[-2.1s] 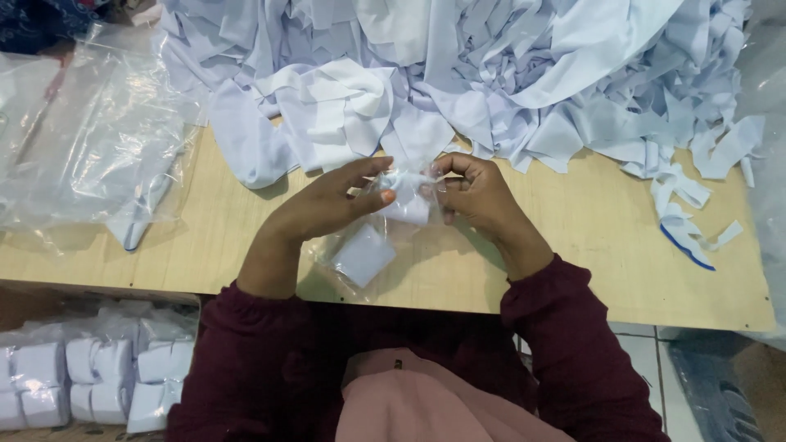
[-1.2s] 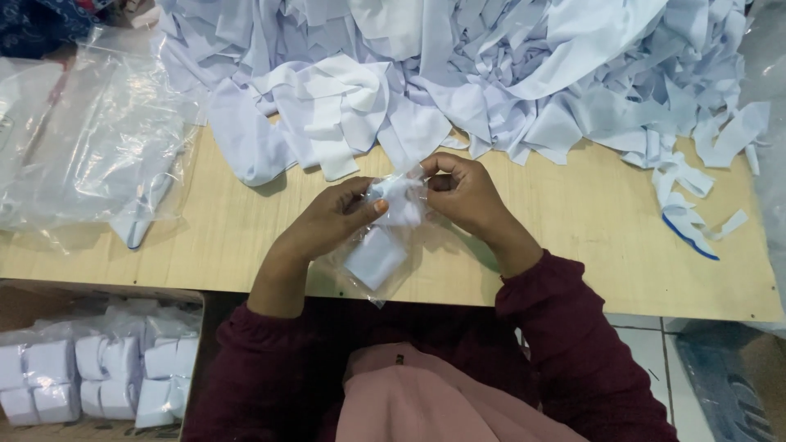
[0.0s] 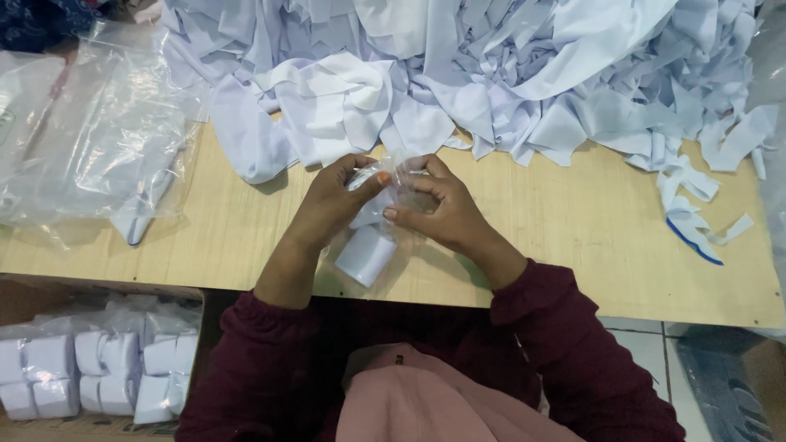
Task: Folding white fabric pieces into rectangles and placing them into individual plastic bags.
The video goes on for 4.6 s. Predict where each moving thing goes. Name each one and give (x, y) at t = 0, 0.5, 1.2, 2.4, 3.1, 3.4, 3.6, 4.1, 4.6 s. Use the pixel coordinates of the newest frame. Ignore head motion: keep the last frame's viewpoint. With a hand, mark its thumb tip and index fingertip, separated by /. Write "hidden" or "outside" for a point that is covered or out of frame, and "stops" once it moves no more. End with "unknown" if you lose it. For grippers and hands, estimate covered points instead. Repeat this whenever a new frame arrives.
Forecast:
clear plastic bag with folded white fabric: (373, 226) (383, 222) (432, 211) (438, 207) (426, 189) (418, 181) (420, 182) (412, 175) (414, 175)
left hand: (394, 172)/(382, 167) (389, 170)/(393, 161) (422, 209)/(419, 168) (428, 198)/(415, 157) (419, 179)/(407, 145) (426, 189)/(398, 144) (429, 196)/(407, 155) (412, 175)/(398, 162) (420, 181)/(405, 165)
right hand: (383, 216)/(386, 189) (404, 186)/(393, 173) (425, 194)/(428, 175) (439, 171)/(439, 171) (464, 142)/(467, 134) (415, 197)/(424, 158) (422, 193)/(424, 165) (423, 214)/(418, 174) (415, 201)/(413, 166)

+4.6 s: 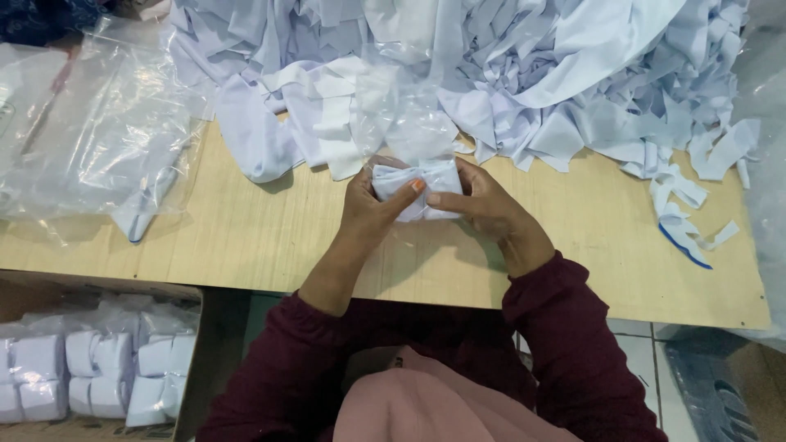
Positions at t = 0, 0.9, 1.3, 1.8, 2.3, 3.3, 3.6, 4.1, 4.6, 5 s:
clear plastic bag with folded white fabric: (416, 178) (434, 166) (426, 177) (421, 189) (435, 212) (440, 213) (438, 212) (434, 216) stops
left hand: (423, 184)/(407, 169) (432, 194)/(416, 165) (432, 195)/(414, 168) (426, 193)/(412, 181) (443, 215)/(424, 187) (438, 228)/(433, 164) (439, 226)/(432, 164) (439, 226)/(430, 161) (439, 224)/(431, 162) (438, 222)/(429, 156)
right hand: (417, 203)/(415, 169) (427, 204)/(435, 149) (424, 204)/(424, 171) (444, 172)/(428, 154) (501, 181)/(479, 170) (478, 215)/(469, 204) (471, 212)/(479, 217) (461, 208)/(460, 216) (451, 219)/(464, 220) (443, 199)/(457, 209)

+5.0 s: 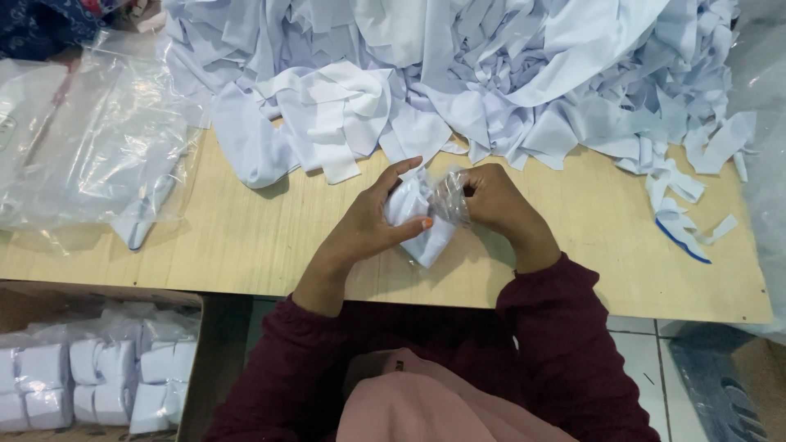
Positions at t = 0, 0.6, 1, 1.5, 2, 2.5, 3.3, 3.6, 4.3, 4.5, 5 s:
clear plastic bag with folded white fabric: (425, 214) (425, 212) (426, 211) (425, 205) (421, 205) (407, 183) (416, 188) (415, 181) (414, 177) (416, 175) (424, 181)
left hand: (432, 224)/(422, 158) (428, 220)/(415, 157) (427, 219)/(413, 157) (426, 220)/(399, 146) (421, 204)/(410, 180) (405, 182)/(363, 132) (405, 190)/(369, 140) (403, 180)/(366, 132) (412, 193)/(382, 142) (420, 194)/(389, 141) (433, 211)/(399, 142)
right hand: (437, 201)/(451, 210) (442, 222)/(456, 221) (436, 216)/(447, 211) (439, 200)/(444, 194) (433, 194)/(432, 183) (429, 199)/(430, 187) (437, 208)/(440, 214) (430, 216)/(447, 225) (430, 201)/(436, 202) (434, 193)/(439, 190) (437, 175)/(439, 156)

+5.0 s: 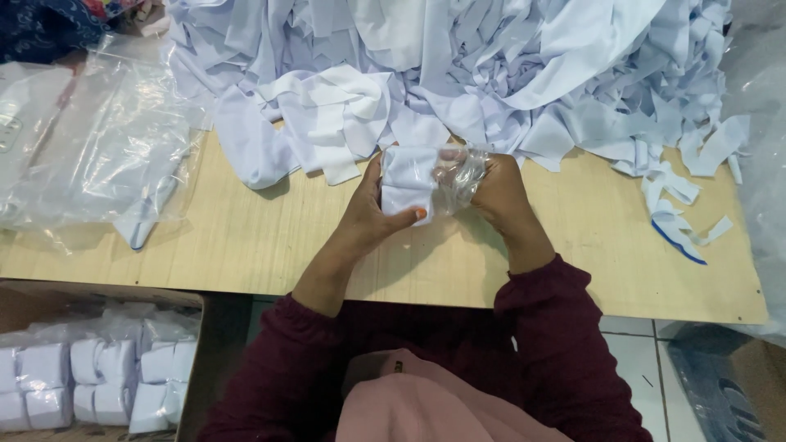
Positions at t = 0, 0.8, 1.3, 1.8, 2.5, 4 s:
clear plastic bag with folded white fabric: (422, 183) (440, 182) (450, 196) (391, 214) (301, 208) (256, 216)
long white fabric strip: (253, 141) (253, 141) (253, 141) (253, 141) (253, 141) (443, 132)
left hand: (432, 213)/(398, 145) (435, 185)/(430, 157) (453, 197)/(437, 160) (396, 227)/(374, 192) (289, 189)/(272, 175) (367, 74)/(365, 93)
right hand: (435, 177)/(437, 158) (478, 160)/(482, 176) (521, 147)/(514, 170) (458, 155)/(459, 178) (368, 222)/(376, 212) (519, 101)/(511, 100)

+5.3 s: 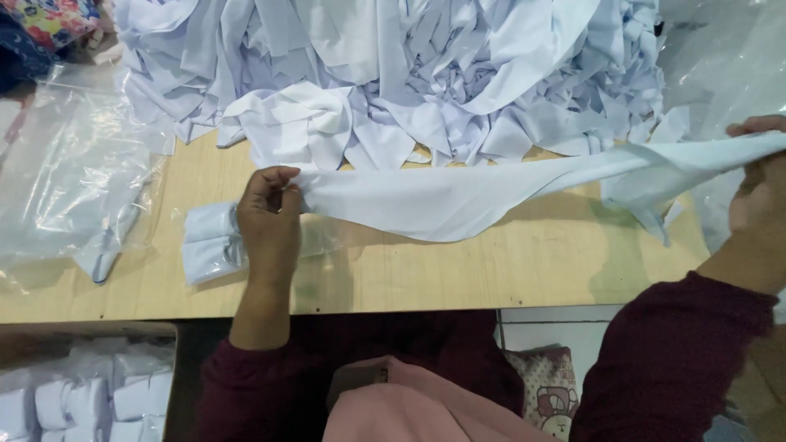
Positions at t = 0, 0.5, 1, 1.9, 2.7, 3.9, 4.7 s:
long white fabric strip: (473, 199) (471, 226) (515, 250) (490, 253) (465, 254) (464, 248) (457, 249)
left hand: (291, 189)/(295, 174) (263, 227)/(271, 200) (369, 238)/(365, 209) (444, 237)/(443, 233) (320, 236)/(333, 225) (335, 236)/(338, 228) (333, 252)/(336, 217)

